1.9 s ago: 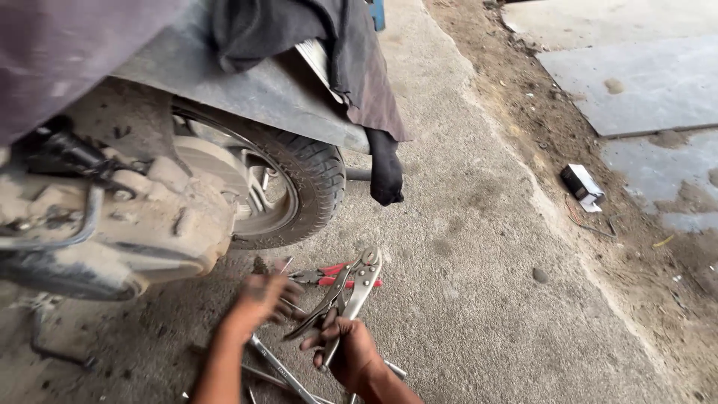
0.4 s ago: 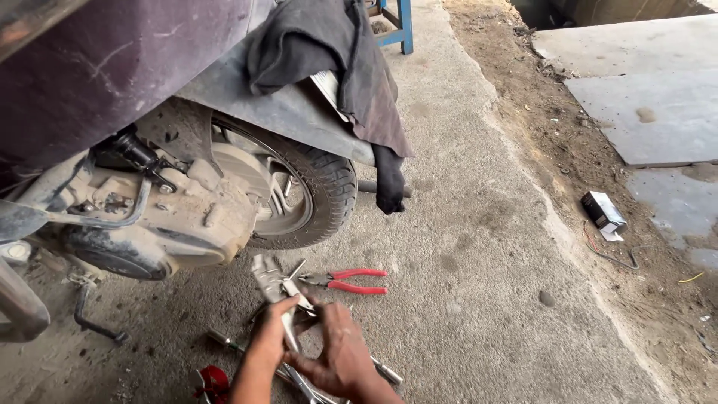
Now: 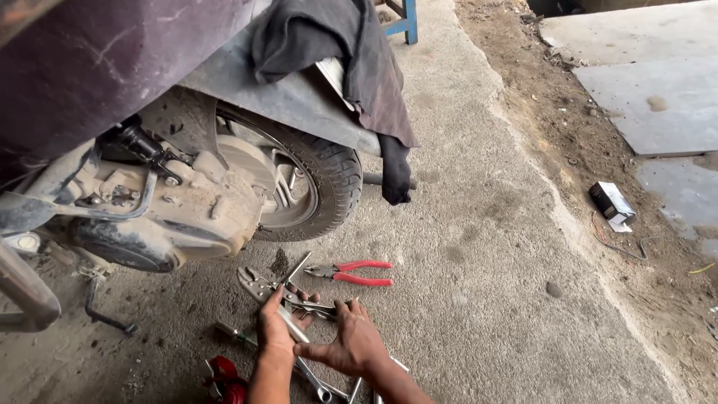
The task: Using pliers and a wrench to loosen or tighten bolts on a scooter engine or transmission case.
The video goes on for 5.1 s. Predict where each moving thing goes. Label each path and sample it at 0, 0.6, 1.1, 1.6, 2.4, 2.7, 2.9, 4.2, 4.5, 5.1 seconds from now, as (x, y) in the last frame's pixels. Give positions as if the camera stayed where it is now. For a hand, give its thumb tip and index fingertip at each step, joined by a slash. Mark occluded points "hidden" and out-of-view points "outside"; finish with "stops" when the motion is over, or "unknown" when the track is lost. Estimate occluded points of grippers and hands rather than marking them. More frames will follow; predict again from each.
silver locking pliers: (283, 307) (282, 305) (275, 318) (291, 311) (293, 308) (295, 303) (297, 298) (296, 289) (285, 290) (286, 290)
left hand: (280, 285)/(291, 288) (241, 289)/(289, 281) (233, 293)/(280, 293) (282, 280)/(288, 283) (280, 274)/(286, 279) (280, 272)/(290, 276) (295, 270)/(302, 272) (278, 274)/(293, 278) (284, 278)/(292, 286) (281, 278)/(285, 292)
right hand: (295, 355)/(346, 299) (298, 353)/(347, 276) (306, 353)/(295, 354) (311, 361)/(340, 299) (309, 345)/(330, 320) (311, 343)/(327, 320) (314, 337)/(329, 317) (349, 272)/(341, 289) (347, 290)/(337, 315) (330, 306)/(340, 322)

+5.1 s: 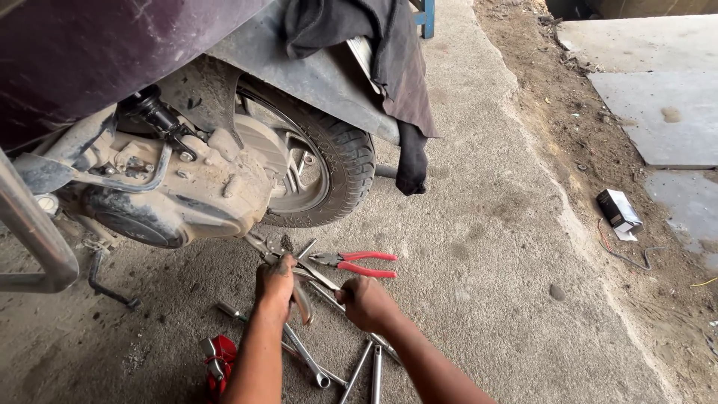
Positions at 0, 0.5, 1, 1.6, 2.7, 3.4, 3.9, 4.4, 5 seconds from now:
silver locking pliers: (294, 273) (293, 275) (293, 279) (289, 278) (278, 286) (297, 278) (301, 289) (304, 289) (309, 279)
left hand: (289, 260)/(293, 275) (292, 263)/(296, 274) (291, 266)/(293, 281) (289, 269)/(291, 279) (295, 259)/(294, 269) (311, 283)/(307, 281) (299, 282)/(304, 283) (298, 280)/(299, 282) (311, 265)/(304, 270)
right hand: (337, 290)/(346, 306) (335, 303)/(345, 319) (338, 306)/(332, 326) (335, 298)/(333, 316) (322, 322)/(331, 325) (350, 290)/(349, 307) (348, 302)/(353, 316) (352, 302)/(350, 319) (363, 293)/(357, 311)

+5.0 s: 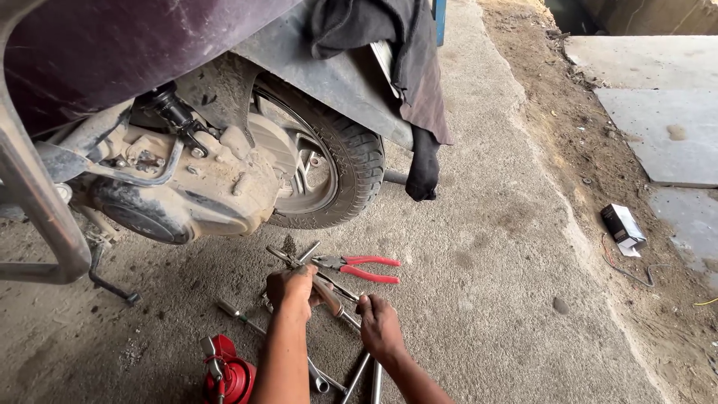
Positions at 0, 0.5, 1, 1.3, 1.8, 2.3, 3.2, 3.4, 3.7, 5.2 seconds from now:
silver locking pliers: (312, 279) (313, 280) (315, 280) (305, 280) (293, 287) (277, 294) (294, 291) (298, 285) (291, 280) (292, 280)
left hand: (315, 266)/(308, 271) (313, 267)/(310, 271) (312, 268)/(310, 273) (295, 272)/(305, 275) (302, 276)/(295, 285) (275, 269)/(283, 282) (290, 283)/(300, 282) (305, 280)/(310, 280) (297, 272)/(302, 272) (296, 271)/(299, 271)
right hand: (365, 296)/(358, 314) (365, 298)/(358, 316) (375, 293)/(363, 309) (358, 292)/(350, 307) (316, 324)/(327, 328) (301, 309)/(311, 311) (337, 298)/(348, 315) (350, 296)/(341, 324) (336, 298)/(345, 313) (343, 295)/(336, 320)

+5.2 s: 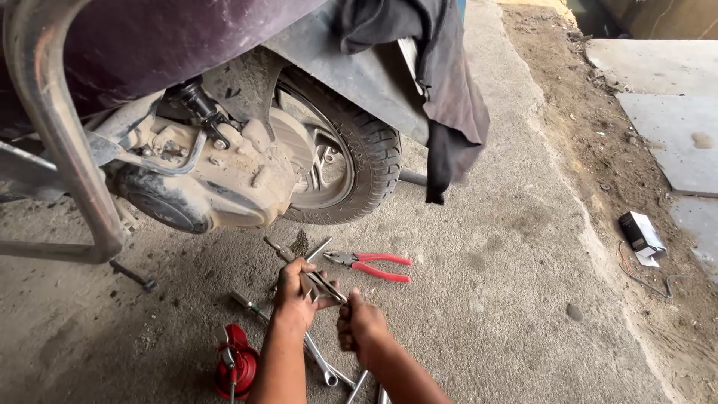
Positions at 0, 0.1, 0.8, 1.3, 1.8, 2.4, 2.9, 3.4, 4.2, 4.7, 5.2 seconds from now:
silver locking pliers: (306, 274) (303, 273) (321, 271) (312, 275) (324, 266) (315, 276) (319, 280) (320, 278) (313, 268) (310, 270) (347, 272)
left hand: (311, 265)/(314, 265) (310, 264)/(312, 265) (332, 264)/(330, 271) (316, 266)/(309, 260) (328, 258)/(327, 264) (326, 268)/(326, 271) (332, 280)/(325, 265) (333, 293)/(336, 273) (324, 283)/(330, 265) (321, 275)/(319, 264) (285, 223)/(299, 231)
right hand: (356, 291)/(348, 315) (348, 293)/(348, 309) (349, 310)/(348, 325) (359, 288)/(348, 318) (360, 294)/(358, 306) (348, 299)/(339, 325) (349, 278)/(336, 297) (355, 305)/(356, 326) (352, 302)/(354, 313) (340, 302)/(343, 292) (335, 302)/(356, 284)

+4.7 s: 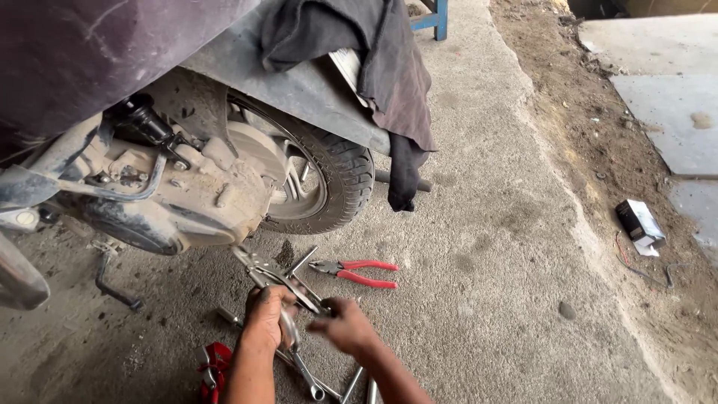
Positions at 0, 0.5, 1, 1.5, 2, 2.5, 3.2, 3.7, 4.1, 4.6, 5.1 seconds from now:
silver locking pliers: (278, 292) (319, 291) (311, 285) (291, 295) (269, 268) (256, 267) (253, 268) (246, 276) (254, 273) (253, 273) (243, 275)
left hand: (291, 296)/(290, 284) (252, 244)/(268, 250) (264, 205)/(265, 205) (246, 208)/(252, 213) (253, 217)/(254, 211) (251, 226)/(252, 221) (271, 261)/(250, 277) (268, 259)/(263, 282) (273, 265)/(265, 282) (264, 267)/(236, 268) (238, 215)/(247, 211)
right hand: (308, 325)/(315, 312) (304, 324)/(331, 301) (321, 332)/(337, 301) (291, 328)/(289, 328) (251, 290)/(280, 281) (247, 282)/(267, 276) (239, 275)/(252, 288) (226, 342)/(254, 327) (231, 317)/(263, 304) (228, 299)/(260, 290) (222, 296)/(246, 296)

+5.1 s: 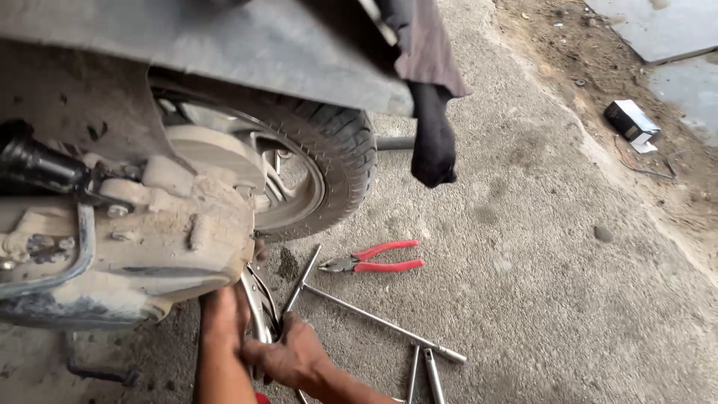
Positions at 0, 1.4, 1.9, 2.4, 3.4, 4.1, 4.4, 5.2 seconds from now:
silver locking pliers: (260, 312) (287, 278) (297, 266) (285, 289) (281, 294) (278, 292) (281, 292) (269, 292)
left hand: (231, 237)/(239, 228) (280, 304)/(281, 299) (279, 308)/(277, 300) (259, 230)/(254, 224) (244, 218)/(241, 213) (240, 230)/(239, 227) (242, 233)/(244, 234) (295, 291)/(288, 298)
right hand: (245, 350)/(270, 335) (280, 312)/(292, 302) (289, 306)/(299, 287) (282, 324)/(297, 304) (268, 326)/(301, 299) (271, 321)/(298, 289) (278, 317)/(295, 281) (255, 324)/(263, 315)

